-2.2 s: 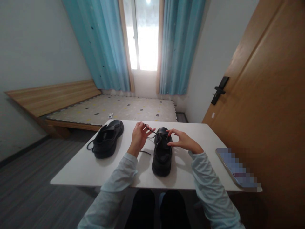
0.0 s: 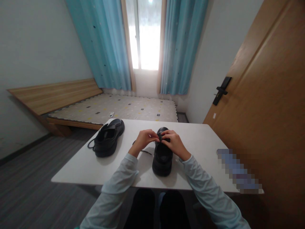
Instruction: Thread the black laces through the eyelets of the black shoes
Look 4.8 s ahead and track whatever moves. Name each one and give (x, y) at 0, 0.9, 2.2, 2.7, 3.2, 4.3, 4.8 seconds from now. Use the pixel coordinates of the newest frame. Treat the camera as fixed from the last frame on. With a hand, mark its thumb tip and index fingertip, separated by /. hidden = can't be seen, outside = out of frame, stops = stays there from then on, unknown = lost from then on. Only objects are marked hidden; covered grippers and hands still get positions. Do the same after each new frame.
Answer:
black shoelace: (160, 139) (161, 137) (164, 140) (165, 140) (162, 138) (159, 137) (153, 131)
left hand: (160, 140)/(158, 139) (159, 135)/(156, 135) (162, 145)/(162, 137) (162, 145)/(163, 136) (152, 137)/(152, 135) (151, 138)/(152, 138) (148, 127)/(149, 126)
right hand: (161, 140)/(160, 141) (167, 141)/(167, 143) (176, 145)/(178, 147) (175, 153)/(178, 154) (178, 158)/(179, 154) (162, 132)/(160, 132) (153, 133)/(149, 128)

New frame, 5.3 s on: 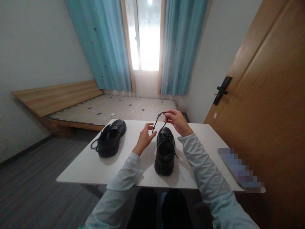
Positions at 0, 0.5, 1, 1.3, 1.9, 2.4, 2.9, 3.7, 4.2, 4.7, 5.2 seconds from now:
black shoelace: (163, 125) (174, 125) (180, 133) (182, 137) (178, 142) (175, 140) (175, 141) (176, 141) (175, 140) (167, 133) (160, 129)
left hand: (156, 132)/(154, 125) (162, 135)/(162, 127) (163, 137)/(166, 134) (164, 137)/(167, 135) (164, 136)/(167, 135) (166, 134)/(168, 135) (169, 134)/(169, 136) (167, 136)/(169, 136) (168, 136)/(170, 137) (164, 126)/(163, 127) (144, 116)/(146, 119)
right hand: (164, 114)/(165, 114) (190, 105)/(192, 106) (207, 108)/(211, 112) (197, 116)/(200, 117) (177, 134)/(177, 132) (175, 138)/(174, 139) (176, 139)/(173, 139) (173, 138)/(173, 135) (173, 137)/(172, 135) (170, 137)/(169, 136) (169, 142)/(171, 135)

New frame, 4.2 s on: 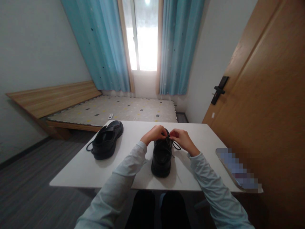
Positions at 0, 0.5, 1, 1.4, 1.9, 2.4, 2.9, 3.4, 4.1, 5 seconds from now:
black shoelace: (172, 141) (163, 135) (156, 130) (154, 132) (153, 131) (153, 132) (160, 135) (164, 133) (164, 136) (165, 137)
left hand: (165, 137)/(167, 138) (160, 127)/(160, 128) (140, 117)/(141, 120) (133, 118)/(134, 120) (127, 117)/(129, 119) (127, 116)/(128, 119) (160, 128)/(159, 126) (165, 137)/(164, 137) stops
right hand: (169, 138)/(169, 136) (167, 138)/(166, 137) (165, 144)/(167, 136) (165, 143)/(165, 136) (165, 143)/(166, 135) (166, 143)/(164, 137) (165, 142)/(164, 138) (165, 135)/(166, 137) (166, 136)/(165, 138) (165, 134)/(165, 137)

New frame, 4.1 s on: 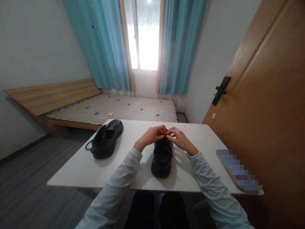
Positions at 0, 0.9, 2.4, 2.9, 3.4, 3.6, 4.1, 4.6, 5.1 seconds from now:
black shoelace: (165, 136) (166, 137) (155, 135) (157, 136) (154, 134) (154, 136) (157, 137) stops
left hand: (164, 137)/(166, 135) (165, 138)/(167, 137) (145, 128)/(144, 127) (156, 136)/(153, 135) (140, 128)/(140, 128) (146, 135)/(144, 141) (157, 137)/(154, 137) stops
right hand: (167, 136)/(166, 137) (166, 133)/(166, 137) (165, 137)/(163, 140) (163, 138)/(160, 139) stops

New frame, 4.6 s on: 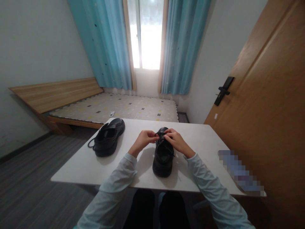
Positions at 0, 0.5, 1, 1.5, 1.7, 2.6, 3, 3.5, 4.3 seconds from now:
black shoelace: (161, 137) (161, 137) (161, 137) (163, 136) (164, 136) (172, 135) (172, 135) (172, 136) (169, 139)
left hand: (160, 138)/(158, 138) (160, 139)/(158, 137) (161, 138)/(156, 140) (157, 133)/(156, 135) (159, 134)/(156, 137) (160, 134)/(160, 135) (164, 143)/(165, 135) (165, 142)/(160, 134) (165, 142)/(160, 136)
right hand: (164, 136)/(162, 139) (164, 137)/(161, 140) (164, 139)/(163, 142) (167, 136)/(167, 137) (171, 135)/(172, 136) (195, 128)/(195, 130) (197, 129)/(196, 131) (198, 125)/(195, 130) (176, 138)/(174, 139)

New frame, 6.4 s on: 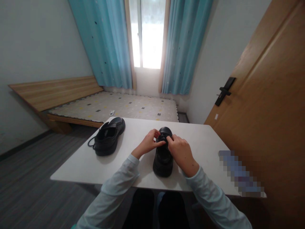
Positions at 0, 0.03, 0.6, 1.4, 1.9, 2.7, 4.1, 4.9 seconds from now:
black shoelace: (165, 137) (165, 137) (166, 138) (167, 141) (167, 143) (168, 138) stops
left hand: (165, 143)/(160, 136) (165, 143)/(160, 136) (165, 143)/(160, 136) (165, 142)/(160, 136) (164, 141)/(160, 136) (165, 140)/(160, 137) (163, 134)/(160, 134) (160, 134)/(158, 135)
right hand: (170, 143)/(169, 142) (170, 142)/(168, 142) (171, 141)/(169, 143) (169, 154)/(166, 156) (170, 159)/(166, 161) (178, 139)/(176, 141) (168, 133)/(169, 134) (172, 132)/(173, 135)

